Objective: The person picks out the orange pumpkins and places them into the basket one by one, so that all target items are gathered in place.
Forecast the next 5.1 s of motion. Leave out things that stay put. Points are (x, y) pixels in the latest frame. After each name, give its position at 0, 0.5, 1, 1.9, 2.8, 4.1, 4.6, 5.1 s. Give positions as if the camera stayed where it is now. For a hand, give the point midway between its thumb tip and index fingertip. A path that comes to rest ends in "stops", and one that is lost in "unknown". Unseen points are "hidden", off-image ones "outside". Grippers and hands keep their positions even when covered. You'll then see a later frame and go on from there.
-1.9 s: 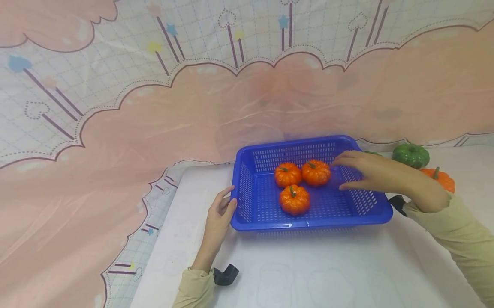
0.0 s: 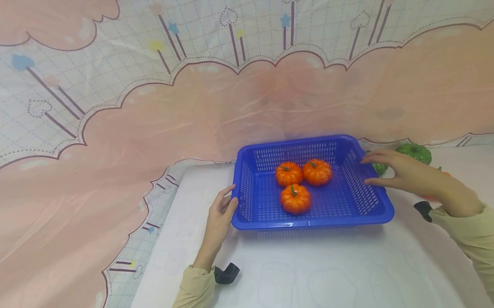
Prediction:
orange pumpkin: (436, 185) (436, 185) (436, 185) (436, 185) (436, 185) (432, 181) (431, 180) (428, 178)
right hand: (357, 174) (364, 172) (374, 172) (390, 177) (407, 175) (419, 178) (417, 178) (415, 176)

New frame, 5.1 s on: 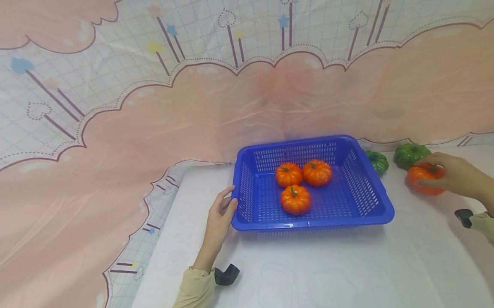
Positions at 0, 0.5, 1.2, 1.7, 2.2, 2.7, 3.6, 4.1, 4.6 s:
orange pumpkin: (426, 179) (420, 175) (407, 171) (397, 167) (391, 163) (379, 162) (358, 171) (348, 176) (340, 177)
right hand: (416, 176) (406, 172) (390, 169) (380, 166) (373, 164) (363, 167) (339, 174) (330, 177) (323, 177)

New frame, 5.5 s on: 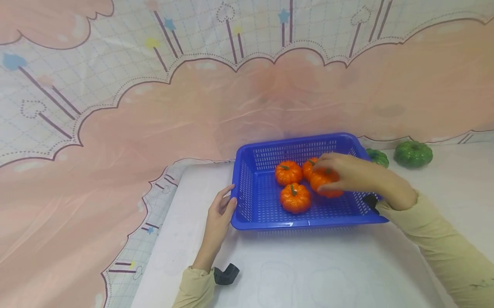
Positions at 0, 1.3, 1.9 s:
orange pumpkin: (328, 182) (329, 191) (328, 197)
right hand: (310, 182) (308, 191) (310, 194)

